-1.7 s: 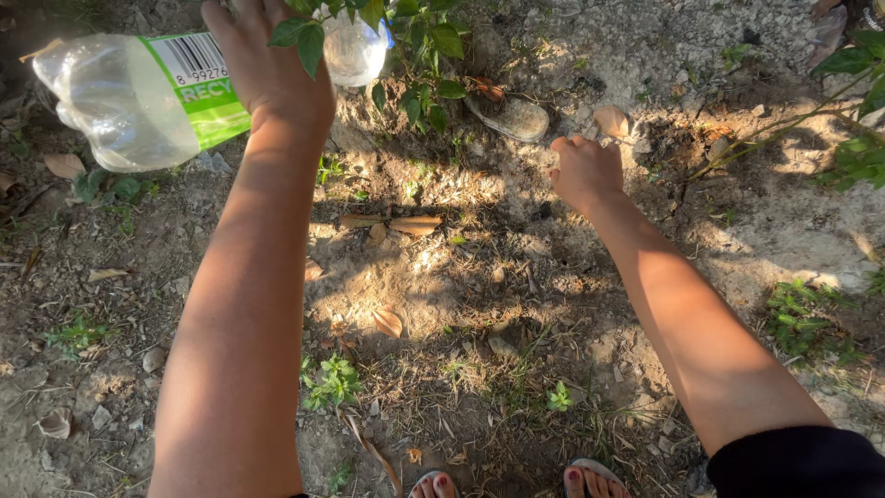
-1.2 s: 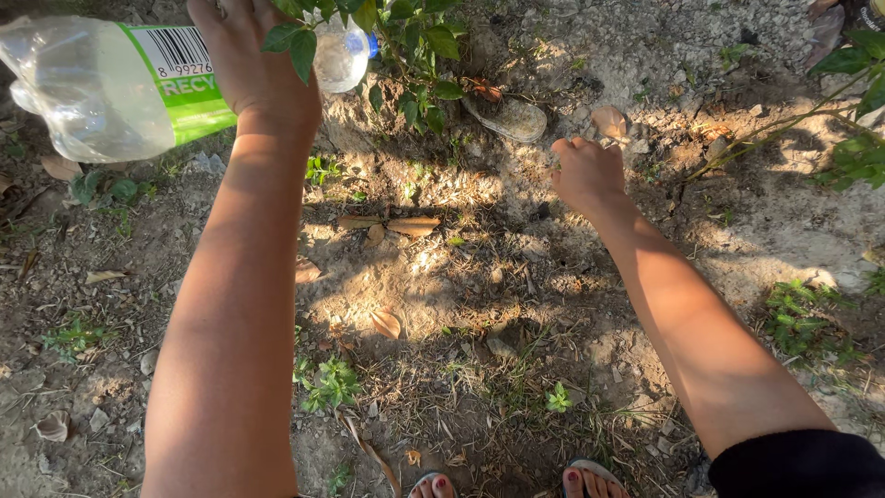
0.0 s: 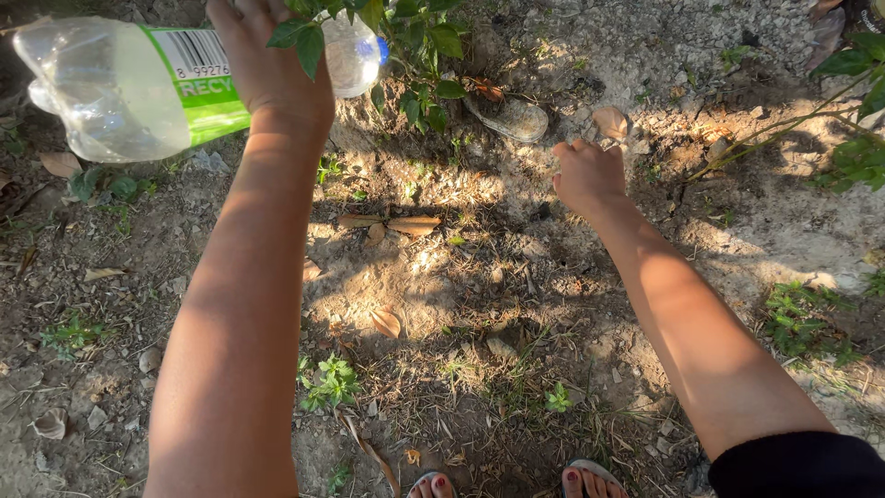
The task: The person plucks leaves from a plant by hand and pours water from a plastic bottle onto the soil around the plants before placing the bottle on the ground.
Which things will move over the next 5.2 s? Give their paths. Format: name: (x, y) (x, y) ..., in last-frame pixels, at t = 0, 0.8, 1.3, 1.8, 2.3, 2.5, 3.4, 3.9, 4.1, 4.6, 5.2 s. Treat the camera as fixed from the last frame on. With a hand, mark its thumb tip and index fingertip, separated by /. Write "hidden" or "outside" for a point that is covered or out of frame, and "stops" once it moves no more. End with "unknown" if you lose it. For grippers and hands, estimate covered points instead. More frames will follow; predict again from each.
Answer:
clear plastic Fanta bottle with green label: (201, 83) (183, 90) (196, 98) (192, 106) (194, 92) (200, 91) (180, 92) (194, 86) (198, 87) (185, 84) (192, 88)
left hand: outside (286, 45)/(260, 10) (283, 35)/(269, 25) (284, 50)/(263, 28) (283, 47)/(267, 30) (285, 41)/(269, 31) (268, 27)/(248, 7) (291, 39)/(272, 14) (293, 38)/(271, 22) (279, 42)/(262, 22) (285, 46)/(254, 21)

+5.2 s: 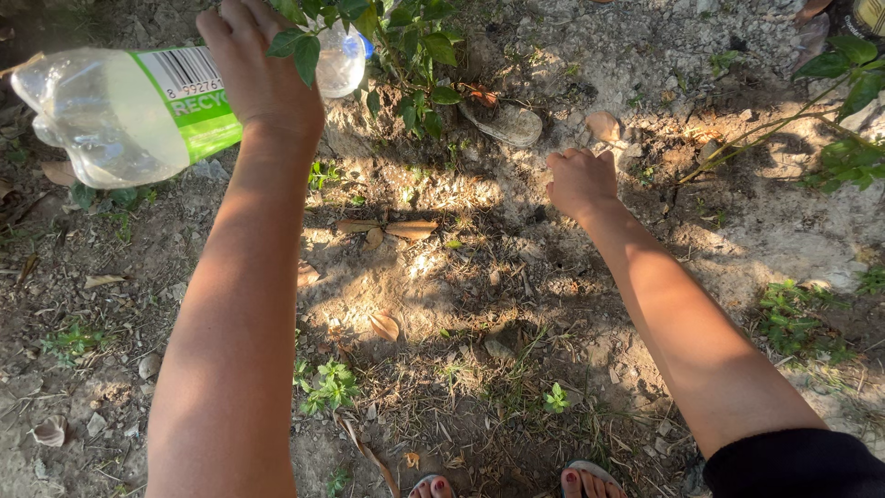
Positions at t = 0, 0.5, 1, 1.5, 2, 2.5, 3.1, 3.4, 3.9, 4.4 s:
clear plastic Fanta bottle with green label: (191, 100) (198, 101) (176, 102) (183, 101) (190, 98) (207, 95) (202, 103) (190, 100) (181, 103) (166, 110)
left hand: (283, 58)/(252, 34) (277, 51)/(266, 38) (270, 57)/(242, 14) (280, 56)/(264, 34) (280, 54)/(267, 40) (300, 53)/(285, 41) (291, 58)/(271, 22) (280, 55)/(270, 38) (265, 48)/(260, 42) (252, 52)/(235, 21)

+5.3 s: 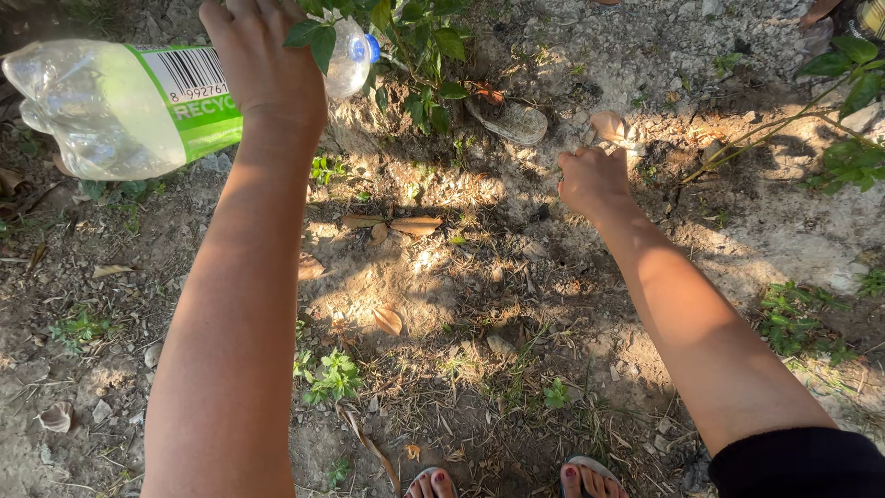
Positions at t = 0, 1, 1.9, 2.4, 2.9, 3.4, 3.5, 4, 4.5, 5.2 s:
clear plastic Fanta bottle with green label: (191, 100) (224, 160) (486, 246) (713, 30) outside outside outside outside outside outside
left hand: (283, 53)/(272, 22) (305, 130)/(278, 111) (453, 211)/(455, 222) (426, 210)/(416, 218) (401, 181)/(397, 187) (394, 188)/(386, 207) (392, 189)/(384, 208) (387, 190)/(380, 211) (384, 191)/(377, 206) (384, 196)/(378, 209)
right hand: (563, 185)/(565, 170) (573, 193)/(576, 182) (492, 205)/(482, 202) (611, 75)/(616, 47) outside outside outside outside outside outside

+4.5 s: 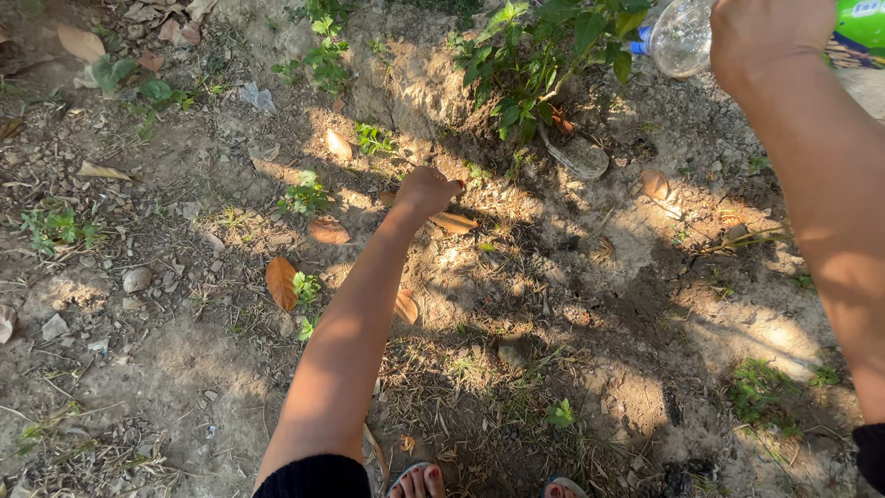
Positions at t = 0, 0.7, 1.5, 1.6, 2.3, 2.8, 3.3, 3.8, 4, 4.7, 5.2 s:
clear plastic Fanta bottle with green label: (816, 28) (811, 32) (665, 196) (647, 208) (573, 253) (546, 256) (533, 267) (520, 257) (509, 265) (518, 283) (584, 302)
left hand: (459, 187)/(442, 199) (458, 192)/(444, 202) (445, 213)/(425, 203) (437, 219)/(421, 209) (447, 236)/(439, 223) (528, 263)/(507, 220) (533, 263)/(507, 216) (541, 253)/(502, 196) (531, 253)/(487, 201) (529, 278)/(502, 229) (524, 276)/(515, 245)
right hand: (745, 37)/(741, 32) (738, 35)/(733, 32) (639, 176)/(683, 169) (633, 190)/(669, 192) (590, 257)/(584, 245) (564, 260)/(556, 241) (550, 267)/(539, 241) (523, 269)/(521, 224) (520, 274)/(517, 240) (526, 295)/(533, 280) (590, 291)/(593, 292)

